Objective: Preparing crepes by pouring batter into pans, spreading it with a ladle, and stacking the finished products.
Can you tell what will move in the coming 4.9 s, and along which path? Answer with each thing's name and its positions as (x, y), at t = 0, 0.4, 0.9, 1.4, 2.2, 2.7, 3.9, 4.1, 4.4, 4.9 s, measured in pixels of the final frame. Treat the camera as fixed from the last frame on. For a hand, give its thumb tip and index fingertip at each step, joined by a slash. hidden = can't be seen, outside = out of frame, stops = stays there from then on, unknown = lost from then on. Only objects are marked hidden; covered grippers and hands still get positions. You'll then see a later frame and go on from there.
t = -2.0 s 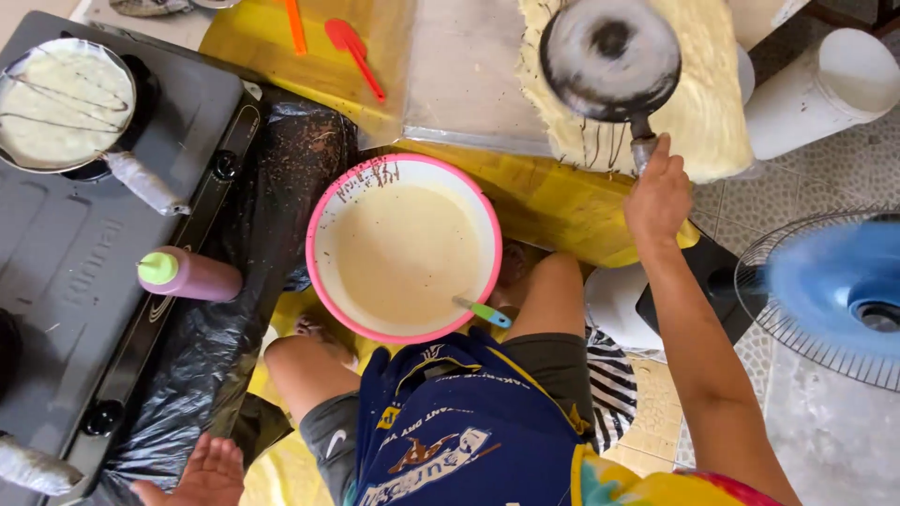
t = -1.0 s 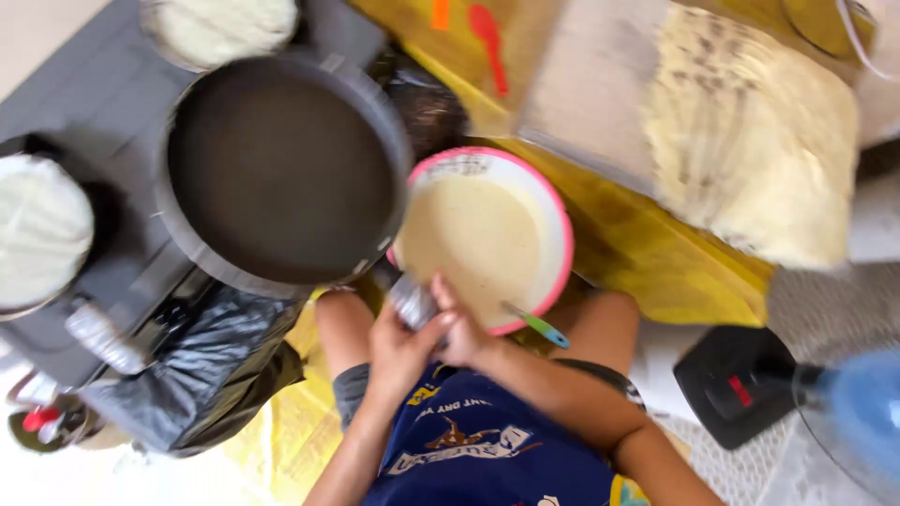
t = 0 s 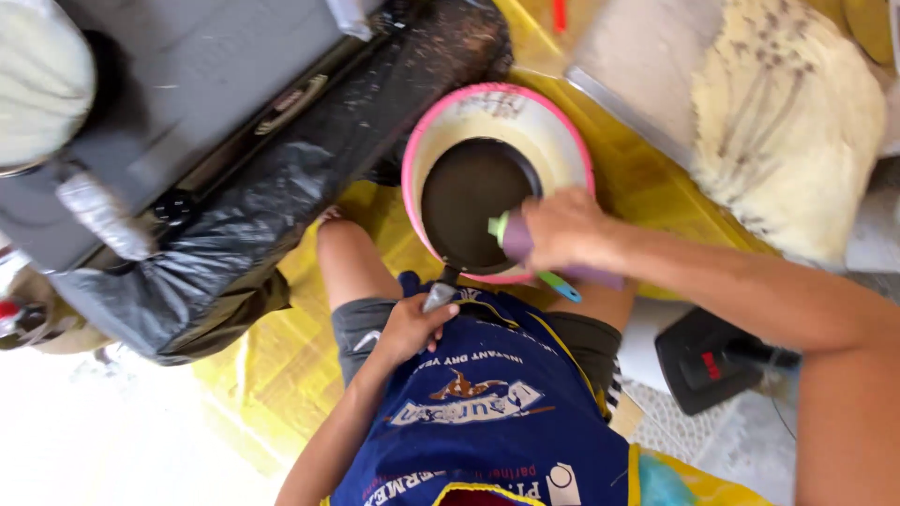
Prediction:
small frying pan with wrapped handle: (480, 205) (515, 206) (272, 166) (301, 174) (470, 169) (459, 153) (524, 193) (534, 186) (541, 184) (532, 180)
purple squeeze bottle with green cap: (541, 245) (591, 216) (439, 118) (395, 113) (322, 103) stops
ladle with green handle: (558, 285) (558, 285) (558, 285) (571, 268) (598, 234) (573, 188) (579, 181) (607, 177) (590, 175) (547, 254)
left hand: (452, 308)/(440, 318) (482, 308)/(469, 315) (337, 317)/(330, 327) (357, 324)/(349, 331) (437, 238)/(395, 248) (441, 226)/(428, 248) (489, 257)/(472, 273) (493, 269)/(476, 282) (495, 267)/(480, 280) (436, 245)/(430, 247)
right hand: (526, 261)/(537, 217) (565, 258)/(594, 226) (415, 142)/(446, 87) (435, 205)/(443, 172) (644, 280)/(636, 249) (625, 257)/(618, 222) (613, 257)/(617, 223) (631, 258)/(641, 225) (625, 255)/(637, 223) (582, 289)/(580, 280)

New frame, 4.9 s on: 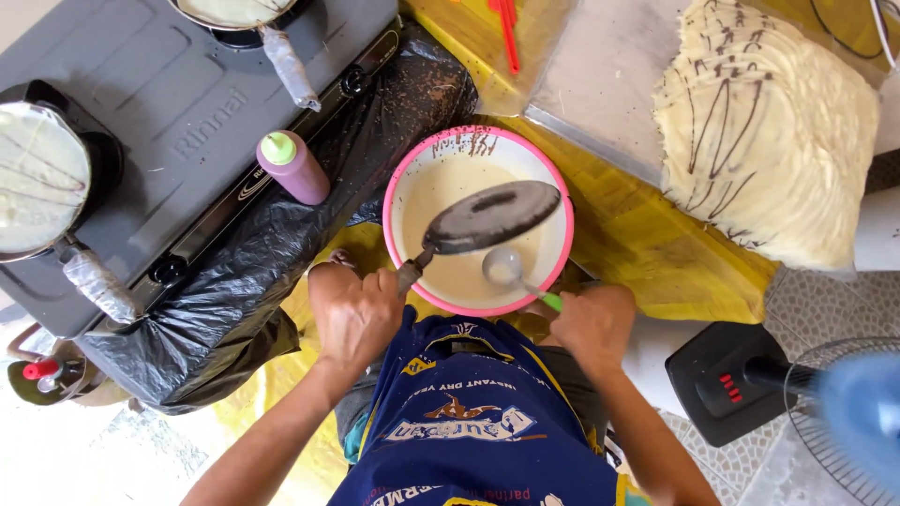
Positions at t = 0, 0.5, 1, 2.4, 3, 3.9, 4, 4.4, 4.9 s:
small frying pan with wrapped handle: (492, 216) (470, 221) (445, 229) outside stops
small frying pan with wrapped handle: (236, 11) (236, 11) (236, 11) (758, 131) (753, 119) (287, 116) (222, 153) (165, 235) (460, 244)
purple squeeze bottle with green cap: (292, 167) (292, 167) (292, 167) (292, 167) (292, 167) (300, 160) (301, 159) (305, 155) (519, 223)
ladle with green handle: (526, 284) (517, 291) (540, 306) stops
left hand: (391, 288)/(386, 290) (407, 288)/(389, 297) (431, 293)/(423, 311) (402, 161)/(447, 198) (417, 248)/(438, 262) (431, 275)/(414, 249) (370, 288)/(347, 269) (266, 358)/(273, 383) (432, 339)/(426, 357)
right hand: (561, 317)/(562, 308) (535, 314)/(540, 299) (323, 65)/(320, 81) (735, 263)/(770, 225) (776, 235)/(797, 188) (426, 232)/(393, 257) (359, 241)/(362, 271) (282, 171)/(318, 127) (508, 263)/(519, 229)

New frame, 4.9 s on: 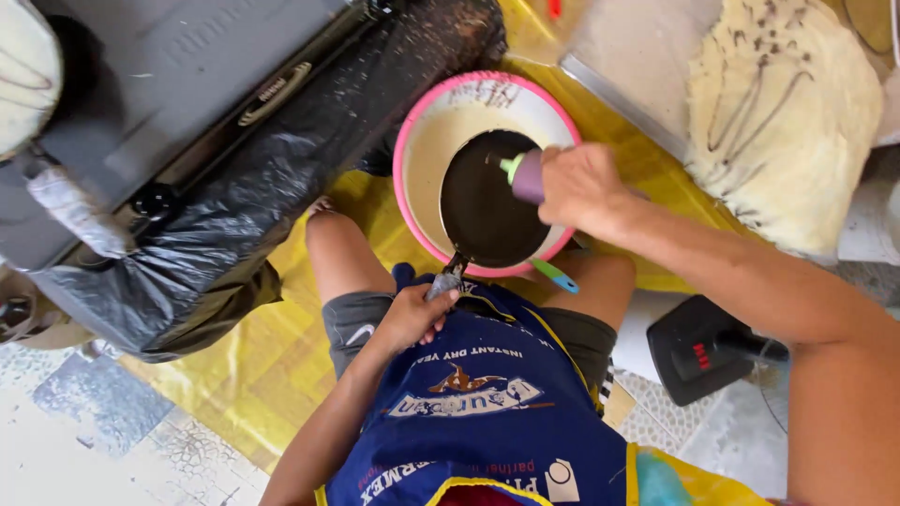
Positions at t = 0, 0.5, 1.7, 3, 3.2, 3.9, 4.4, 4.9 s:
small frying pan with wrapped handle: (495, 197) (500, 191) (444, 165) (470, 142) (475, 107) (549, 188) (542, 176) (529, 167)
purple squeeze bottle with green cap: (555, 180) (592, 237) (316, 91) stops
ladle with green handle: (554, 274) (554, 274) (537, 236) (584, 153) (592, 167) (590, 183) (608, 176) (534, 255)
left hand: (452, 294)/(443, 312) (455, 287)/(445, 307) (420, 272)/(406, 310) (433, 241)/(443, 264) (460, 233)/(465, 251) (490, 250)/(475, 273) (478, 251)/(464, 271) (424, 256)/(415, 258)
right hand: (541, 222)/(555, 187) (561, 250)/(599, 217) (562, 252)/(564, 251) (640, 233)/(646, 197) (657, 247)/(657, 214) (626, 254)/(636, 226) (640, 254)/(651, 232) (570, 287)/(571, 280)

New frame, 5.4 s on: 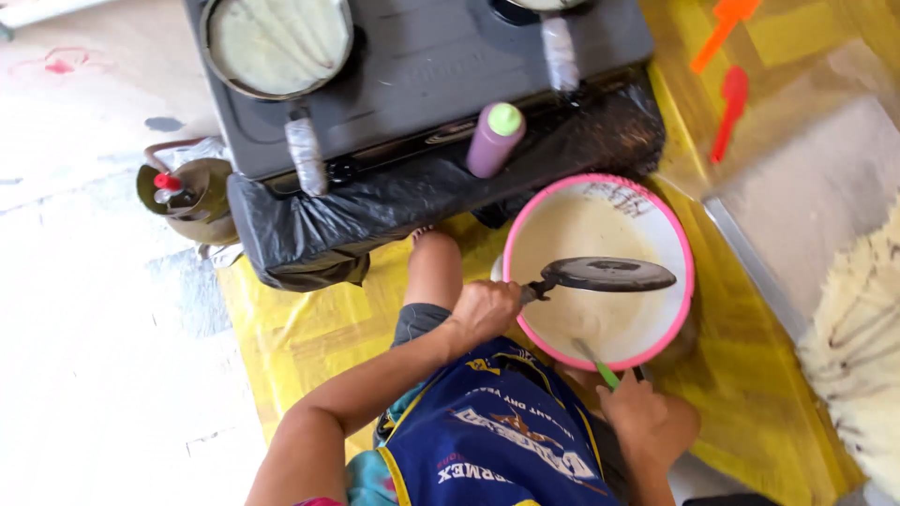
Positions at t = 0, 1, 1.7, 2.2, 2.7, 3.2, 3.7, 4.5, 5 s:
small frying pan with wrapped handle: (607, 274) (548, 103) (298, 31) (303, 158) stops
small frying pan with wrapped handle: (277, 39) outside (669, 255) outside outside (849, 192) (413, 131) (557, 257) (586, 266)
purple squeeze bottle with green cap: (495, 139) (495, 139) (495, 139) (495, 139) (495, 139) (495, 139) (532, 189) (602, 281) (653, 359)
ladle with green handle: (596, 363) hidden (608, 379) stops
left hand: (511, 300)/(504, 304) (467, 234)/(466, 252) (278, 117)/(318, 144) (342, 236)/(373, 264) (406, 247)/(417, 270) (520, 305)/(517, 297) (462, 289)/(455, 276) (501, 339)/(490, 351) (521, 343)/(511, 353)
right hand: (602, 387)/(621, 385) (400, 107)/(381, 115) (704, 409)/(663, 365) (845, 461)/outside outside (832, 320)/(871, 296) (499, 232)/(483, 239) (592, 308)/(617, 264) (620, 351)/(656, 320)

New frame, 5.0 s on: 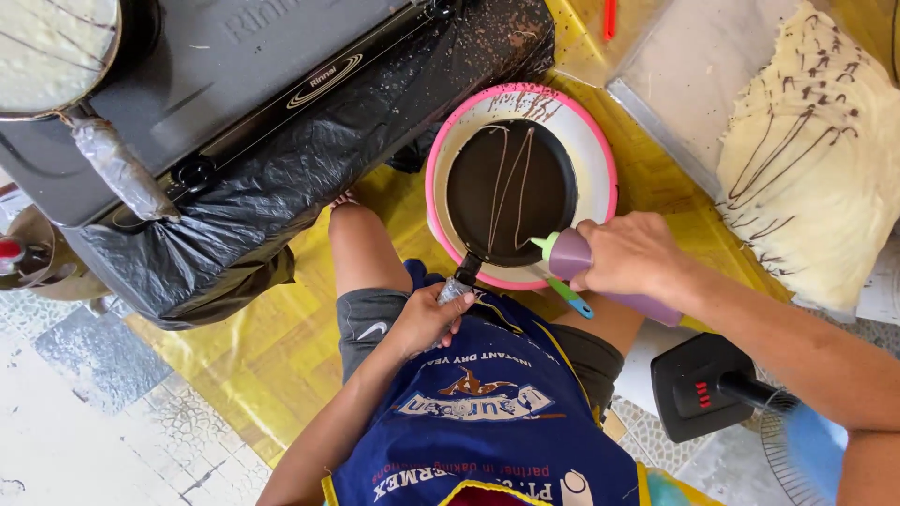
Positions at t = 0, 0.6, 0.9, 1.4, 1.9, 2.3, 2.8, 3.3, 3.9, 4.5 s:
small frying pan with wrapped handle: (510, 193) (160, 127) (324, 128) (479, 173) (496, 162) (513, 148) (508, 131) (568, 197) (580, 198) (535, 182)
purple squeeze bottle with green cap: (598, 270) (366, 79) stops
ladle with green handle: (568, 295) (569, 272) (569, 261) (570, 242) (617, 241) (617, 197) (637, 177) (624, 206) (661, 208) (590, 252)
left hand: (470, 295)/(464, 307) (294, 313)/(290, 324) (362, 304)/(353, 326) (436, 268)/(428, 286) (447, 242)/(427, 258) (468, 223)/(459, 249) (478, 251)/(480, 269) (518, 230)/(504, 262) (511, 274)/(498, 292) (458, 257)/(426, 249)
right hand: (565, 273)/(590, 228) (350, 116)/(380, 55) (459, 186)/(469, 153) (610, 271)/(609, 267) (663, 294)/(667, 270) (667, 269)/(667, 238) (694, 266)/(695, 234) (654, 283)/(665, 252) (678, 293)/(698, 267) (618, 294)/(619, 280)

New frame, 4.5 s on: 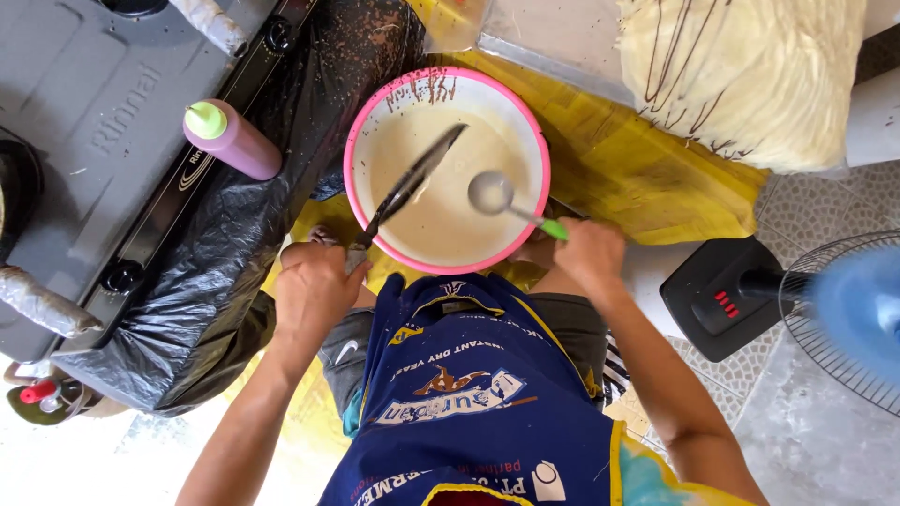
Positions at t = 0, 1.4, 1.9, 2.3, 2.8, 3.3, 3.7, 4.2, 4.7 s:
small frying pan with wrapped handle: (208, 21) (208, 21) (208, 21) (208, 21) (208, 21) (208, 21) outside (521, 42) (765, 27)
small frying pan with wrapped handle: (419, 169) (429, 174) (434, 174) (443, 179) (441, 162) (402, 192) outside outside outside
ladle with green handle: (517, 211) (505, 242) (508, 242) (523, 251) stops
left hand: (373, 266)/(337, 270) (375, 264)/(346, 273) (379, 265)/(349, 273) (385, 267)/(403, 292) (372, 281)/(390, 307) (399, 284)/(398, 308) (282, 78)/(300, 98) outside/(230, 14) (350, 127)/(413, 142)
right hand: (560, 242)/(560, 228) (518, 240)/(528, 228) (525, 237)/(533, 226) (562, 204)/(564, 198) (545, 168)/(539, 157) (211, 1)/(236, 16) outside (587, 188)/(552, 175) (709, 196)/(737, 171)

